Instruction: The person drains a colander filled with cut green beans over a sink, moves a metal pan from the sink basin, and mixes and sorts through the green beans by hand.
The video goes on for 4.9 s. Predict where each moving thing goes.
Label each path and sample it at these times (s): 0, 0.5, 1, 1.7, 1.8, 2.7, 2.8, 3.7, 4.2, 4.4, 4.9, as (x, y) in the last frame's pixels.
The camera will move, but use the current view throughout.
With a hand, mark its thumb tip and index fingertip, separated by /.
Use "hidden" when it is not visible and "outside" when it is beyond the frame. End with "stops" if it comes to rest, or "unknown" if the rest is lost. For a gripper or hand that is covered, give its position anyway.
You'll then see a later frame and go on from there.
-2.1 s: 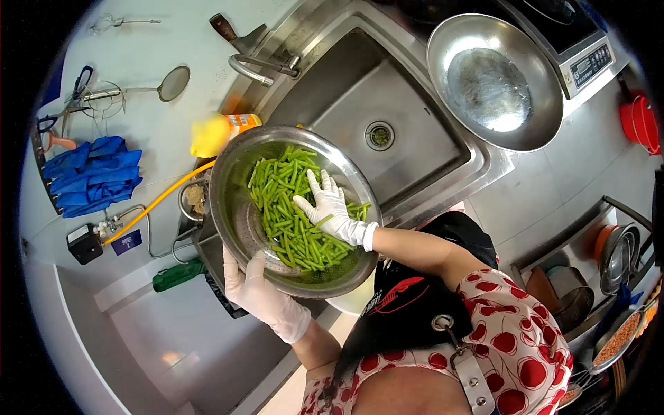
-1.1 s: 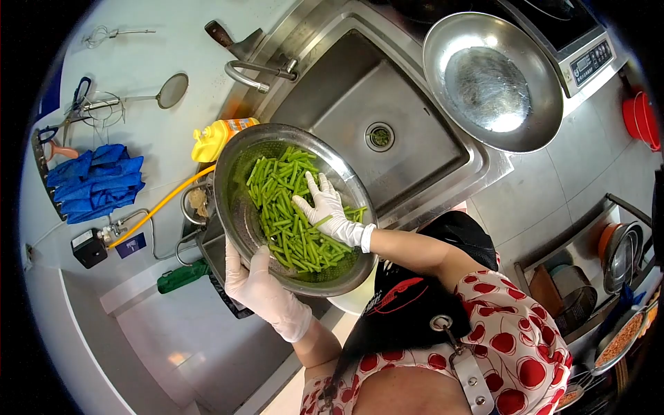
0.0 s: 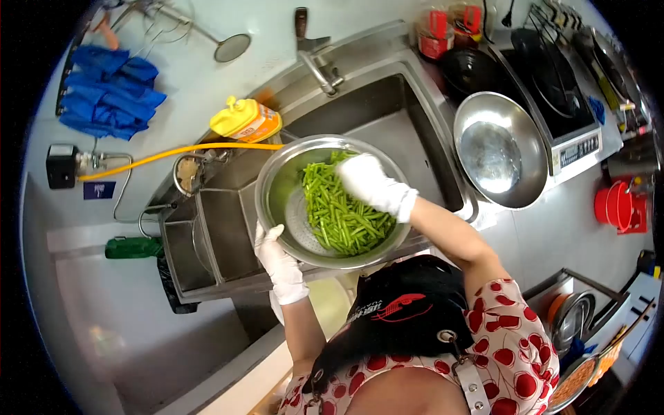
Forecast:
steel colander of cut green beans: (332, 202) (310, 209) (315, 211) (311, 191) (313, 192) (319, 200) (333, 201) (362, 181) (349, 180) (346, 179) (343, 180)
left hand: (282, 227)/(266, 208) (251, 249)/(243, 226) (255, 252)/(244, 228) (202, 199)/(206, 180) (191, 201)/(199, 185) (232, 242)/(225, 222) (272, 251)/(268, 238) (326, 225)/(323, 213) stops
right hand: (347, 175)/(347, 176) (383, 171)/(387, 166) (397, 173)/(402, 171) (393, 170)/(389, 169) (393, 163)/(394, 167) (396, 159)/(396, 149) (396, 160)/(394, 147) (407, 155)/(405, 157) (396, 158)/(393, 158) (392, 149)/(390, 150) (375, 155)/(374, 161)

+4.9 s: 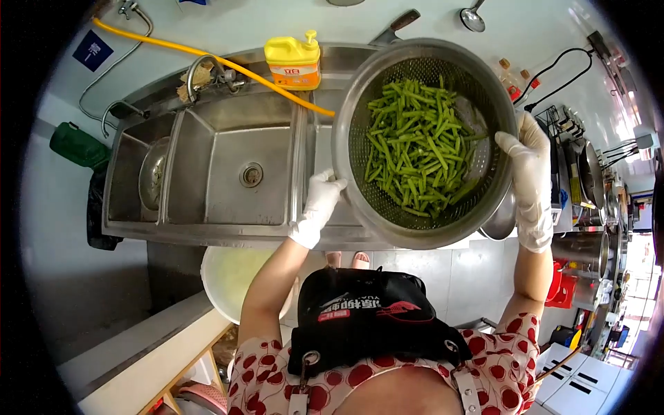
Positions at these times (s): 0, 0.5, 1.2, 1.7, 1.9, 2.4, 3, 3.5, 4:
right hand: (500, 132)/(504, 135) (511, 148)/(508, 135) (508, 140)/(507, 132) (516, 163)/(517, 157) (519, 168)/(522, 166) (522, 165)/(524, 160) (519, 168)/(522, 161) (522, 168)/(525, 165) (523, 174)/(526, 169)

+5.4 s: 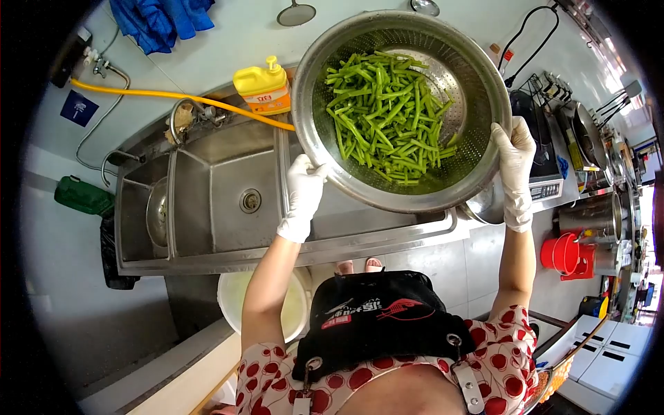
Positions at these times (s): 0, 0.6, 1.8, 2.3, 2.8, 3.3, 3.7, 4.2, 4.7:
steel colander of cut green beans: (402, 111) (403, 110) (424, 147) (411, 162) (399, 158) (366, 154) (352, 146) (366, 148) (360, 147)
left hand: (330, 164)/(323, 164) (330, 163)/(325, 161) (343, 149)/(340, 140) (322, 181)/(320, 170) (331, 161)/(327, 149) (295, 123)/(294, 111) (277, 57)/(273, 54) (283, 55)/(290, 56) (273, 61)/(281, 65)
right hand: (494, 125)/(497, 128) (496, 127)/(498, 130) (502, 163)/(498, 167) (493, 171)/(490, 175) (472, 171)/(468, 177) (432, 172)/(429, 179) (409, 179)/(405, 184) (408, 180)/(400, 179) (409, 180)/(402, 186)

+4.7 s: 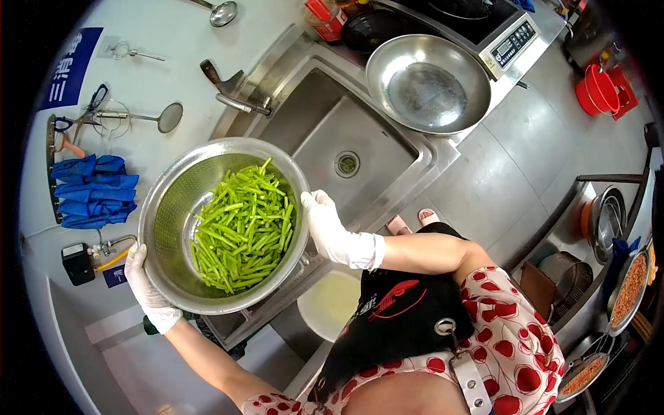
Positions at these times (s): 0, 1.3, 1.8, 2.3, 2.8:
steel colander of cut green beans: (224, 225) (226, 222) (225, 222) (238, 229) (266, 229)
left hand: (141, 247)/(149, 236) (137, 239)/(143, 231) (141, 246)/(145, 237) (180, 269)/(180, 259) (233, 278)/(229, 274)
right hand: (302, 193)/(301, 202) (300, 219)/(301, 217) (303, 220)/(304, 212) (312, 200)/(310, 193) (330, 193)/(331, 181)

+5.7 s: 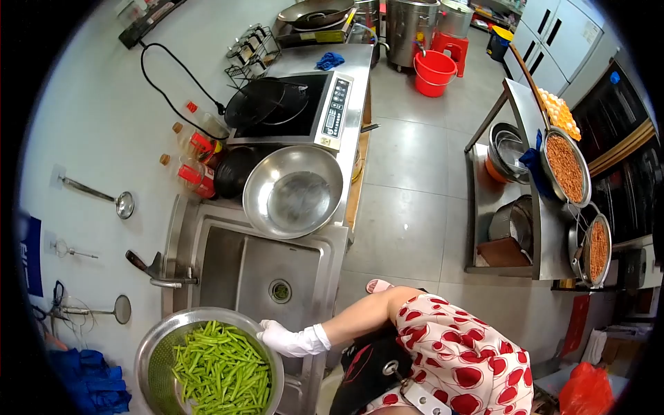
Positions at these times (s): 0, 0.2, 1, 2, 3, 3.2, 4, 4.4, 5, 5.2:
steel colander of cut green beans: hidden hidden (211, 376) (215, 376) (224, 371) (240, 358) (233, 358) (237, 360) (227, 366) (227, 366)

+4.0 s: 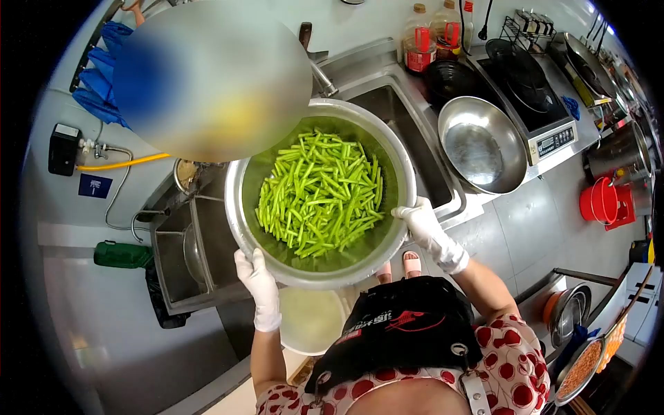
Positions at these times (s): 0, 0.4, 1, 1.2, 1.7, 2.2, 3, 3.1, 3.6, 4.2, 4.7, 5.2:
steel colander of cut green beans: (321, 193) (322, 199) (325, 198) (326, 198) (326, 199) (324, 202) (319, 199) (316, 196) (306, 196) (315, 188) (350, 191) (341, 193)
left hand: (258, 245)/(256, 241) (254, 222)/(250, 215) (233, 170)/(239, 156) (234, 166)/(241, 153) (227, 170)/(234, 156) (228, 187)/(230, 175) (219, 173)/(223, 161) (220, 165)/(224, 155) (223, 172)/(229, 164) (240, 198)/(241, 183) (262, 203)/(257, 182) (268, 185)/(270, 165)
right hand: (394, 205)/(393, 203) (385, 220)/(385, 217) (365, 241)/(359, 242) (365, 242)/(359, 244) (364, 246)/(362, 245) (362, 248)/(360, 244) (361, 248)/(358, 243) (357, 245)/(354, 240) (342, 235)/(338, 234) (385, 210)/(381, 212) (383, 199)/(397, 173) (339, 209)/(360, 182)

